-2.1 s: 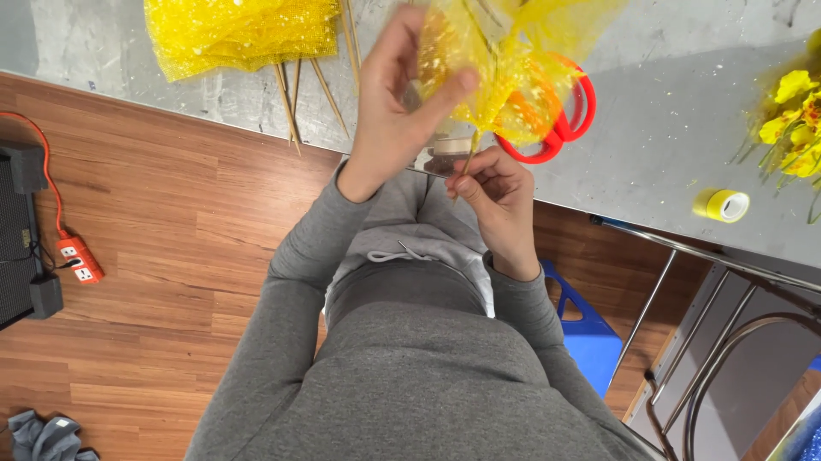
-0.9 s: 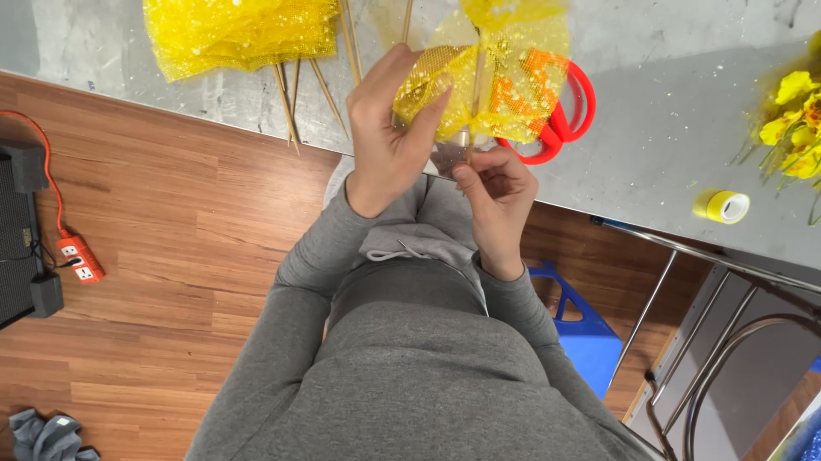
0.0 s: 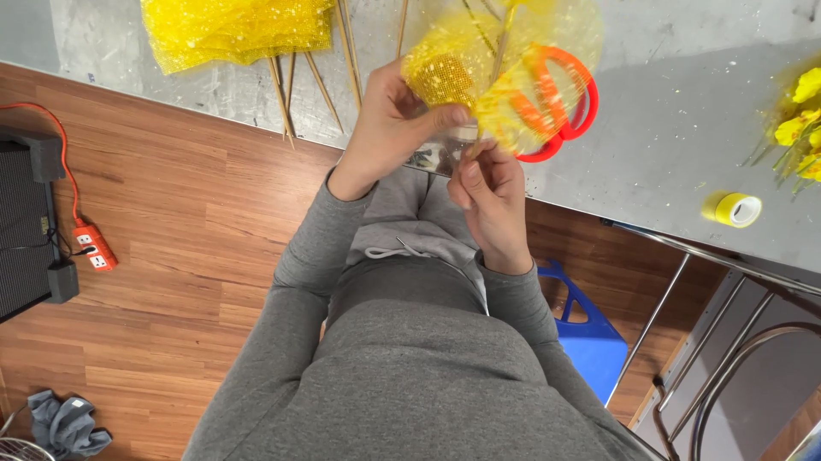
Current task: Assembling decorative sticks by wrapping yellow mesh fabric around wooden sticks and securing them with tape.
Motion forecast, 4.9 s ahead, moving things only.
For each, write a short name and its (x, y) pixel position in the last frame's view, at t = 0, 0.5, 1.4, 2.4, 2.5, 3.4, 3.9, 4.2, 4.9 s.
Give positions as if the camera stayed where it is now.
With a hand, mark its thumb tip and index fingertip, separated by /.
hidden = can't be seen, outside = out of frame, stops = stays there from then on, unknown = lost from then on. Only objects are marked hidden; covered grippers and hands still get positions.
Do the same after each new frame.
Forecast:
wooden stick with yellow mesh ruffles: (500, 54) (483, 47) (500, 35) (508, 25) (510, 23) (522, 28) (558, 55) (620, 85) (589, 72)
left hand: (469, 114)/(458, 84) (473, 114)/(463, 95) (482, 109)/(471, 110) (481, 139)/(476, 97) (480, 133)/(478, 103) (488, 128)/(490, 130) (487, 141)/(482, 128) (497, 150)/(496, 146) (490, 165)/(520, 168)
right hand: (470, 162)/(468, 162) (477, 157)/(447, 149) (484, 142)/(470, 134) (484, 150)/(463, 144) (484, 149)/(462, 143) (493, 153)/(478, 164) (496, 151)/(506, 129) (508, 151)/(522, 123) (522, 145)/(501, 142)

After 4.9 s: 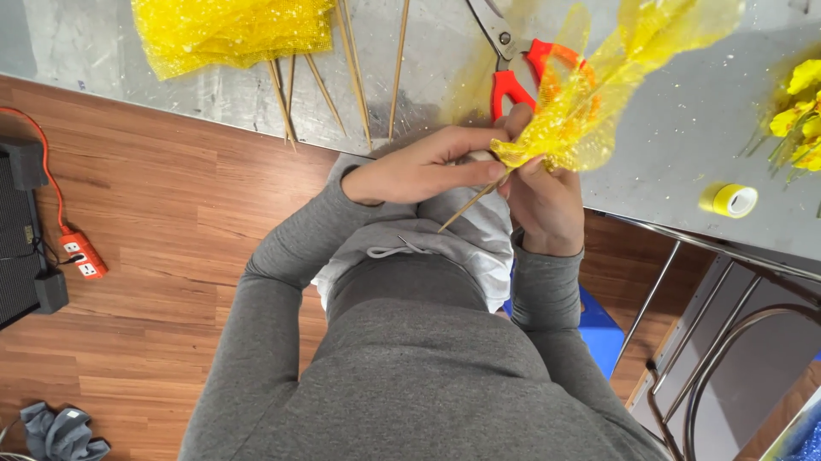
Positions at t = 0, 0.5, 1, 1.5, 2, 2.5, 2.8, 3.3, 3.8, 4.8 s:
wooden stick with yellow mesh ruffles: (603, 77) (648, 91) (625, 67) (572, 30) (563, 43) (542, 37) (513, 42) (485, 62) (425, 60) (260, 72)
small clear tape roll: (476, 167) (476, 167) (476, 167) (476, 167) (476, 167) (476, 167) (485, 163) (498, 158) (513, 138) (482, 169)
left hand: (505, 171)/(533, 172) (509, 164)/(510, 164) (508, 161)/(506, 163) (504, 127)/(499, 131) (505, 121)/(491, 100) (485, 112)/(482, 95) (486, 110)/(485, 120) (479, 124)/(504, 137) (454, 109)/(471, 120) (482, 141)/(493, 142)
right hand: (536, 150)/(512, 146) (529, 157)/(522, 152) (528, 144)/(536, 100) (474, 148)/(468, 141) (487, 171)/(479, 165) (491, 160)/(485, 158) (478, 169)/(510, 107) (486, 167)/(482, 162) (505, 157)/(505, 138) (503, 174)/(503, 138)

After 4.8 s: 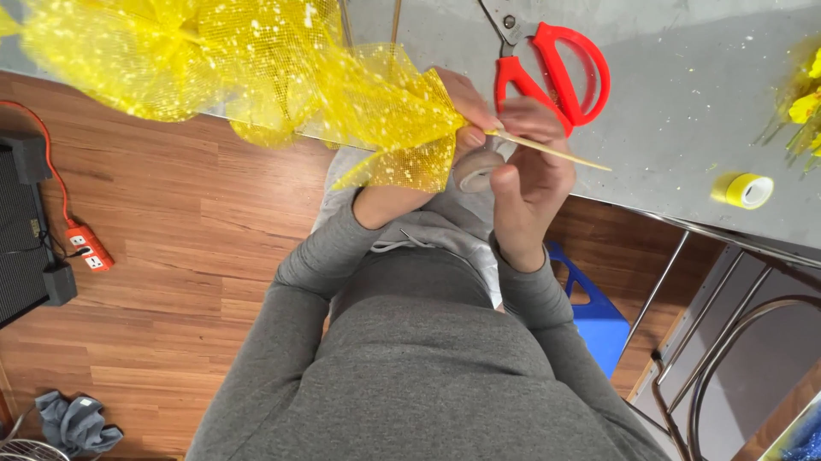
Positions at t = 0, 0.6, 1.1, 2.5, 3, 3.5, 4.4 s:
wooden stick with yellow mesh ruffles: (250, 64) (221, 184) (234, 236) (261, 93) (263, 159) (344, 49) (523, 14)
small clear tape roll: (480, 172) (488, 182) (480, 197) hidden hidden hidden (507, 111)
red-handled scissors: (529, 51) (529, 51) (529, 51) (529, 51) (529, 51) (529, 51) (558, 62)
left hand: (484, 134)/(496, 134) (488, 138)/(489, 122) (483, 137)/(485, 127) (479, 155)/(481, 139) (448, 148)/(473, 102) (467, 129)/(462, 111) (491, 76)/(502, 97)
right hand: (506, 169)/(507, 130) (496, 149)/(506, 156) (523, 159)/(492, 147) (498, 154)/(501, 142) (533, 123)/(516, 124) (485, 143)/(495, 131) (539, 113)/(576, 70)

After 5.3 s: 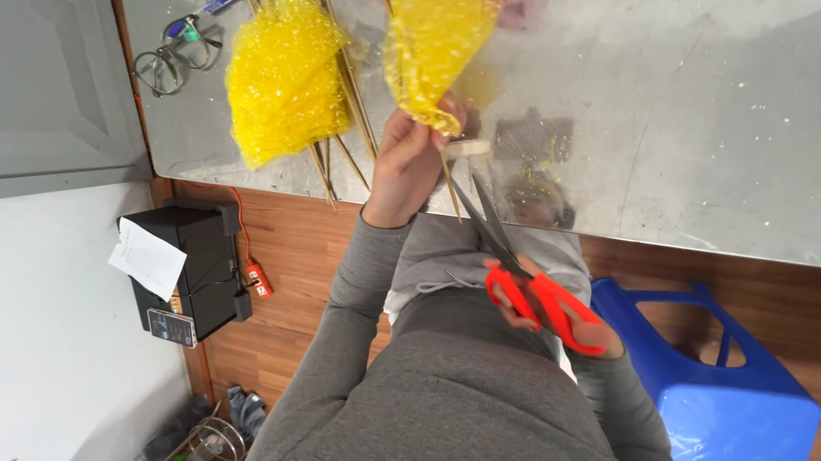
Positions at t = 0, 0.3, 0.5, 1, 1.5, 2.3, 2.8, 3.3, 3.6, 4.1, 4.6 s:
wooden stick with yellow mesh ruffles: (434, 51) (426, 74) (433, 73) (414, 71) (432, 90) (486, 86) (461, 88) (475, 83) (510, 74) (471, 92) (475, 85)
small clear tape roll: (467, 149) (468, 149) (476, 151) (442, 142) stops
red-handled scissors: (516, 271) (512, 271) (507, 259) (530, 213) (499, 164) (503, 143) stops
left hand: (420, 123)/(449, 115) (425, 139)/(441, 134) (430, 138)/(447, 133) (412, 138)/(432, 148) (450, 173)/(445, 159) (449, 191)/(373, 121) (428, 173)/(411, 149) (386, 210)/(415, 126) (438, 179)/(424, 156) (440, 192)/(437, 181) (429, 191)/(413, 162)
right hand: (546, 311)/(517, 220) (555, 306)/(498, 236) (552, 303)/(484, 245) (507, 244)/(539, 180) (481, 190)/(483, 162) (457, 195)/(454, 203) (459, 198)/(461, 199) (464, 193)/(453, 199) (475, 189)/(464, 192) (467, 197)/(459, 203) (471, 192)/(460, 195)

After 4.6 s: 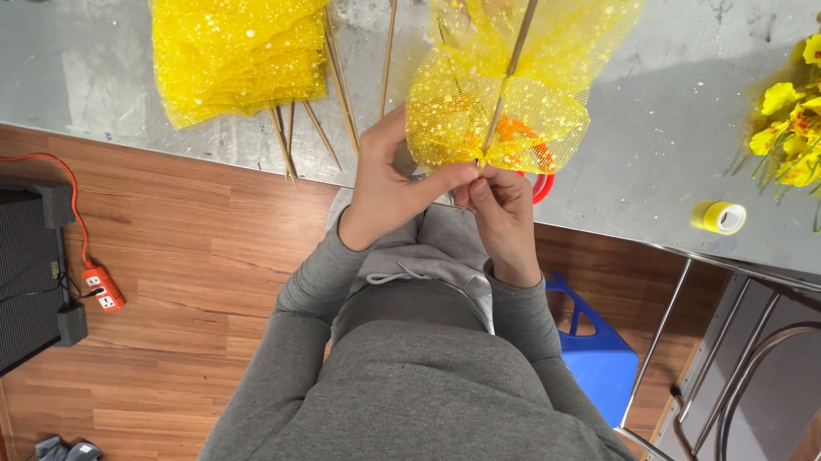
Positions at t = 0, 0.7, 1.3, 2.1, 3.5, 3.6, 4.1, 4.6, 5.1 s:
wooden stick with yellow mesh ruffles: (511, 70) (506, 60) (481, 55) outside outside stops
bare wooden stick: (341, 87) (341, 87) (341, 87) hidden (352, 49) (359, 54) (399, 69) (340, 90) (267, 32)
left hand: (472, 167)/(455, 135) (469, 207)/(426, 114) (459, 170)/(445, 180) (334, 138)/(332, 112) (342, 98)/(339, 81) (342, 99)/(340, 79) (401, 154)/(397, 160) (256, 79)/(234, 52) (232, 56)/(223, 39)
right hand: (476, 177)/(460, 180) (469, 176)/(453, 179) (447, 177)/(436, 182) (365, 172)/(362, 156) (367, 124)/(377, 104) (376, 140)/(388, 119) (406, 235)/(407, 212) (396, 181)/(371, 171) (322, 140)/(296, 106)

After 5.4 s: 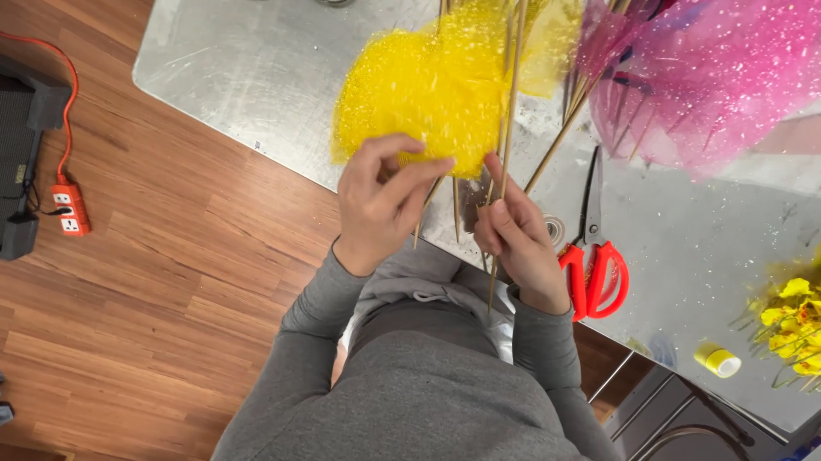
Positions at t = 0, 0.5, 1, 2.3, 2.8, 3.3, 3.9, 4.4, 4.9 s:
bare wooden stick: (508, 134) (562, 158) (646, 219) (564, 289) (574, 296) (605, 301) (602, 299) (596, 308) (592, 319)
yellow mesh piece: (423, 113) (467, 202) (529, 270) (600, 260) (621, 257) (652, 264) (640, 249) (641, 248) (642, 276)
left hand: (429, 164)/(448, 160) (448, 267)/(446, 250) (516, 291)/(520, 247) (590, 290)/(623, 266) (590, 255)/(617, 225) (570, 370)/(614, 276) (637, 298)/(617, 278) (614, 292)/(613, 266) (620, 310)/(621, 283)
right hand: (497, 206)/(488, 156) (506, 222)/(489, 238) (563, 280)/(547, 262) (564, 299)/(577, 264) (575, 299)/(584, 280) (598, 302)/(612, 292) (588, 295)/(604, 273) (602, 296)/(611, 272) (596, 288)/(599, 263)

